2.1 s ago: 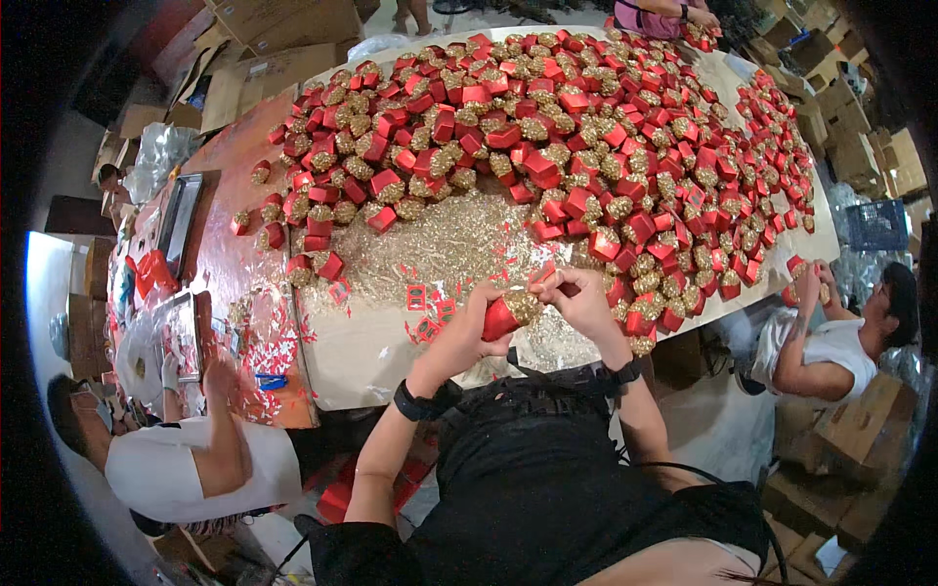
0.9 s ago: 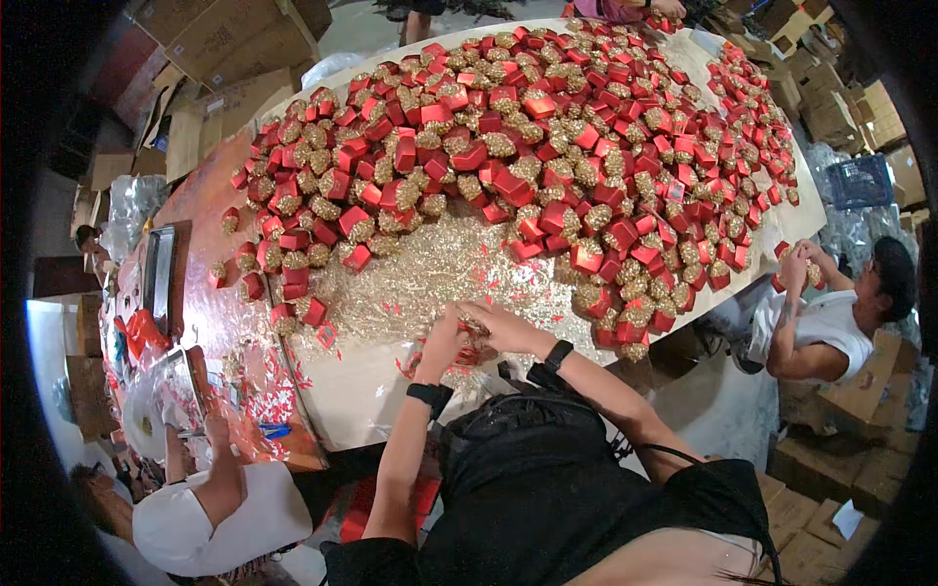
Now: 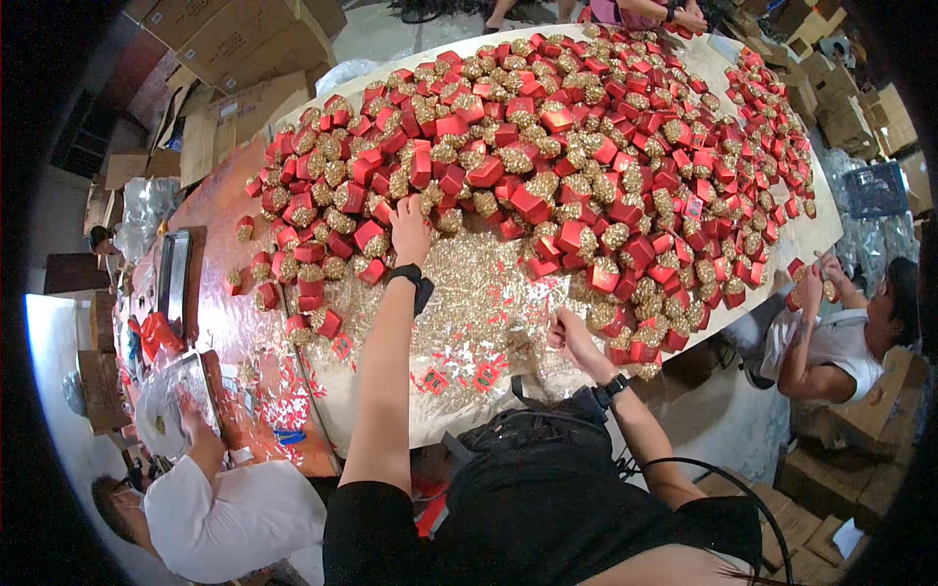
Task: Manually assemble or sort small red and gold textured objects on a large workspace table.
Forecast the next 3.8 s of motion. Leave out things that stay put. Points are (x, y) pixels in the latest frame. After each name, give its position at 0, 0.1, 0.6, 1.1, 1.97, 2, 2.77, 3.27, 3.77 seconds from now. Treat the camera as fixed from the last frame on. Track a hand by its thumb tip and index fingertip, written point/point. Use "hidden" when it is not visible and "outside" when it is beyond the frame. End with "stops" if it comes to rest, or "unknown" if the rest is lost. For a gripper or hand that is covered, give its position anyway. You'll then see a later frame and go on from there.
red and gold glitter ornament: hidden (428, 234) (489, 308) (507, 350) (524, 384) (524, 382) (693, 172) hidden hidden
red and gold glitter ornament: hidden hidden (438, 302) (450, 275) stops
small red printed tag: (555, 318) (558, 313) (540, 270) (548, 300) (538, 342) (537, 342) hidden hidden hidden
left hand: (427, 225)/(418, 196) (430, 224)/(416, 198) (492, 302)/(488, 294) (523, 357)/(494, 333) (525, 399)/(521, 366) (524, 400)/(521, 367) (430, 373)/(416, 365) (440, 373)/(434, 371) (467, 359)/(458, 344)
right hand: (556, 312)/(552, 326) (563, 305)/(554, 313) (564, 272)/(550, 265) (529, 322)/(526, 309) (559, 359)/(551, 362) (560, 359)/(553, 364) (692, 249)/(696, 231) (494, 368)/(489, 361) (478, 370)/(459, 351)

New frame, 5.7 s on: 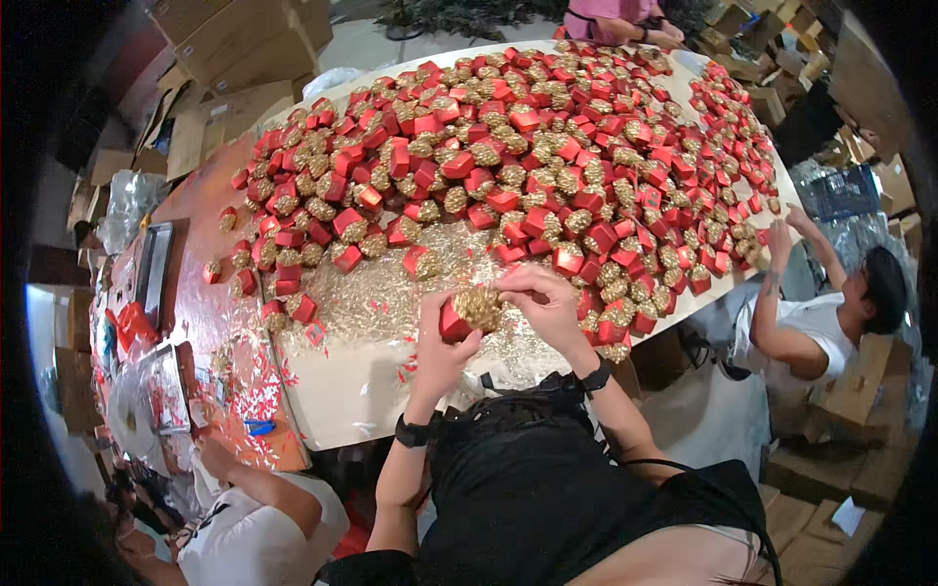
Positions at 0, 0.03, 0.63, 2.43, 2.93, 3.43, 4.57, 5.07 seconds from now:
red and gold glitter ornament: (421, 262) (421, 262) (421, 262) (392, 338) (379, 388) (397, 422) (407, 382) (412, 379)
red and gold glitter ornament: (469, 312) (468, 316) (484, 352) hidden hidden hidden hidden hidden
small red printed tag: (516, 278) (514, 281) (524, 319) hidden hidden hidden hidden hidden
left hand: (475, 333)/(454, 294) (475, 337)/(456, 299) (489, 372)/(475, 334) (368, 321)/(387, 325) (358, 374)/(377, 375) (394, 408)/(394, 411) (415, 372)/(409, 371) (419, 373)/(410, 372)
right hand: (507, 294)/(501, 284) (508, 298)/(502, 287) (528, 333)/(515, 331) (469, 288)/(468, 286) (499, 337)/(488, 318) (503, 273)/(502, 263) (488, 285)/(487, 271) (486, 302)/(487, 300)

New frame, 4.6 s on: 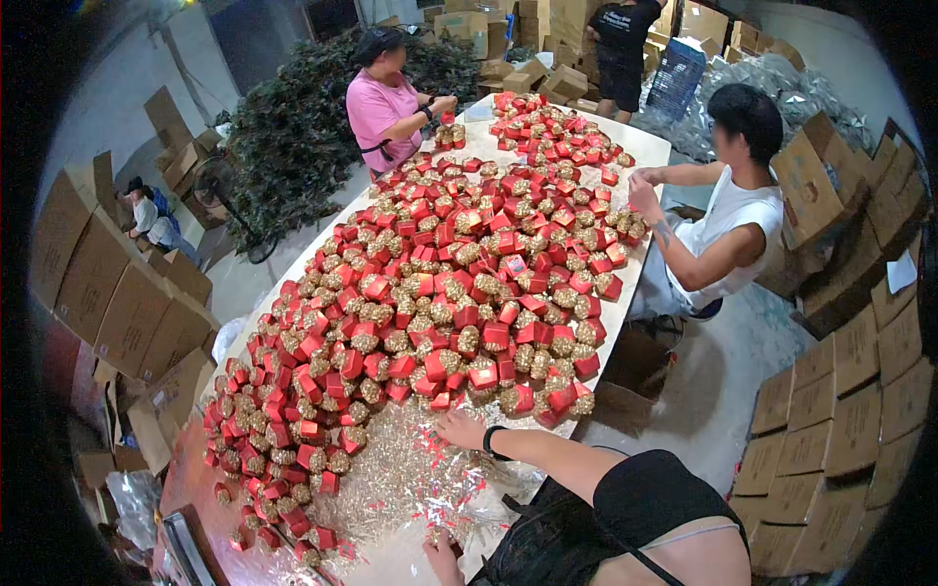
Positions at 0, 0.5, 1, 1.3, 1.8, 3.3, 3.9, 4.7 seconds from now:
red and gold glitter ornament: (444, 544) (445, 539) (423, 505) (430, 483) (438, 559) (405, 515) (413, 520) (482, 304)
small red printed tag: hidden (445, 449) (463, 442) (466, 444) (465, 442) (425, 476) (449, 471) hidden
left hand: (442, 533)/(440, 535) (446, 532)/(441, 535) (437, 500)/(423, 505) (452, 473)/(418, 471) (456, 546)/(442, 555) (441, 496)/(402, 496) (451, 502)/(408, 500) (366, 539)/(349, 540)
right hand: (449, 432)/(440, 422) (458, 445)/(458, 442) (465, 421)/(459, 422) (476, 441)/(474, 438) (466, 434)/(462, 429) (436, 484)/(423, 478) (450, 476)/(442, 483) (533, 313)/(525, 314)

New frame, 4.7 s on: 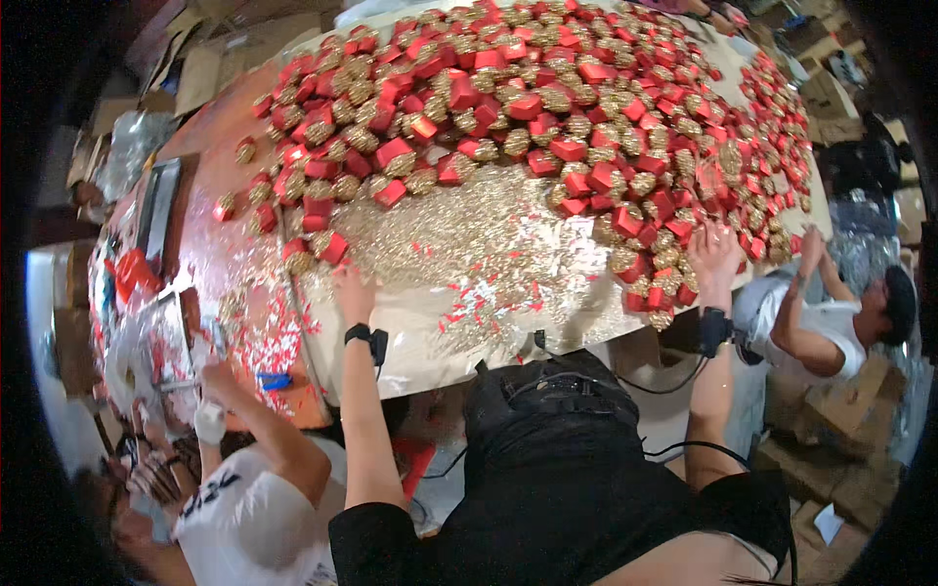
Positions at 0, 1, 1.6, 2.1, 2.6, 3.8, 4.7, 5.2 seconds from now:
red and gold glitter ornament: (394, 157) (394, 157) (394, 157) (403, 157) (518, 245) (762, 151) hidden hidden
small red printed tag: (342, 268) (504, 269) (543, 252) (556, 220) (612, 216) (773, 165) hidden hidden
left hand: (372, 272)/(353, 262) (500, 281)/(481, 268) (494, 259)/(481, 245) (423, 161)/(400, 158) (513, 240)/(497, 234) (453, 355)/(437, 345) (458, 325)/(449, 310) (343, 348)/(313, 346)
right hand: (723, 227)/(713, 220) (512, 263)/(505, 285) (540, 242)/(527, 248) (549, 219)/(547, 217) (563, 236)/(559, 227) (706, 209)/(720, 193) (411, 420)/(422, 427) (565, 315)/(561, 318)

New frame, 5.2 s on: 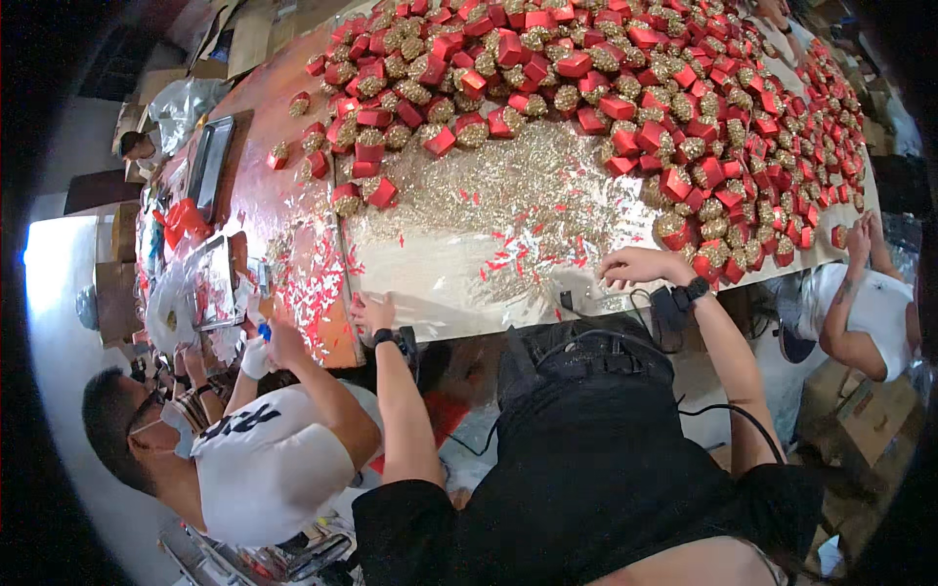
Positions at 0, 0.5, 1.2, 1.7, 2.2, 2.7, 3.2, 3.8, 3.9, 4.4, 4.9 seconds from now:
red and gold glitter ornament: hidden hidden hidden (612, 137) (624, 190) (615, 240) (599, 264) hidden hidden hidden hidden
small red printed tag: (359, 308) (502, 255) (638, 228) (646, 198) (654, 168) (640, 212) (617, 230) hidden hidden hidden hidden
small red printed tag: hidden hidden hidden hidden hidden (368, 312) (368, 312) (384, 306) (387, 306) (466, 282) (588, 248)
left hand: (385, 295)/(355, 291) (494, 262)/(485, 254) (580, 158)/(599, 176) (627, 149)/(600, 139) (637, 209)/(617, 171) (623, 262)/(611, 218) (612, 288)/(591, 239) (396, 270)/(367, 276) (418, 262)/(392, 268) (499, 265)/(484, 251) (472, 273)/(462, 257)
right hand: (605, 273)/(601, 277) (610, 219)/(601, 214) (644, 208)/(637, 199) (711, 188)/(699, 179) (662, 177)/(652, 170) (645, 220)/(640, 214) (624, 239)/(622, 242) (744, 220)/(752, 210) (700, 231)/(701, 221) (610, 245)/(604, 242) (590, 256)/(585, 257)

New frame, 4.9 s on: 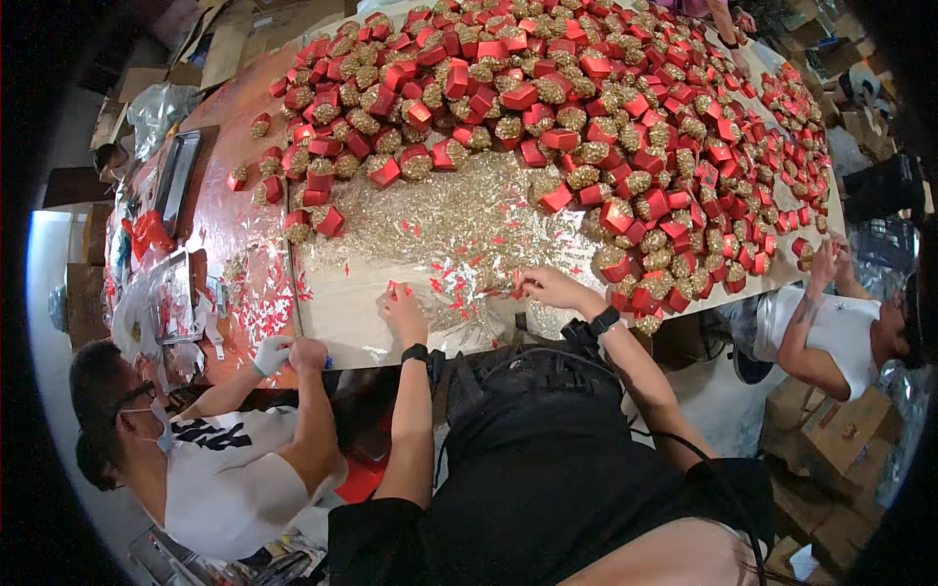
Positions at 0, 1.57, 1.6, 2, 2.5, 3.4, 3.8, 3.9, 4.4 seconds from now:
red and gold glitter ornament: hidden (544, 216) (546, 219) (549, 263) (556, 288) (558, 290) (545, 277) (603, 229) hidden
small red printed tag: (519, 283) (631, 203) (630, 201) (600, 238) (601, 267) hidden hidden hidden hidden
left hand: (415, 301)/(405, 286) (557, 223)/(542, 196) (559, 230)/(545, 201) (557, 283)/(552, 241) (565, 307)/(559, 266) (557, 310)/(562, 271) (545, 304)/(540, 253) (524, 300)/(507, 244) (350, 304)/(328, 292)
right hand: (526, 288)/(522, 289) (609, 234)/(607, 227) (606, 231)/(605, 223) (580, 253)/(581, 242) (589, 264)/(586, 252) (597, 274)/(591, 275) (586, 263)/(583, 257) (643, 227)/(643, 220) (615, 243)/(617, 229)

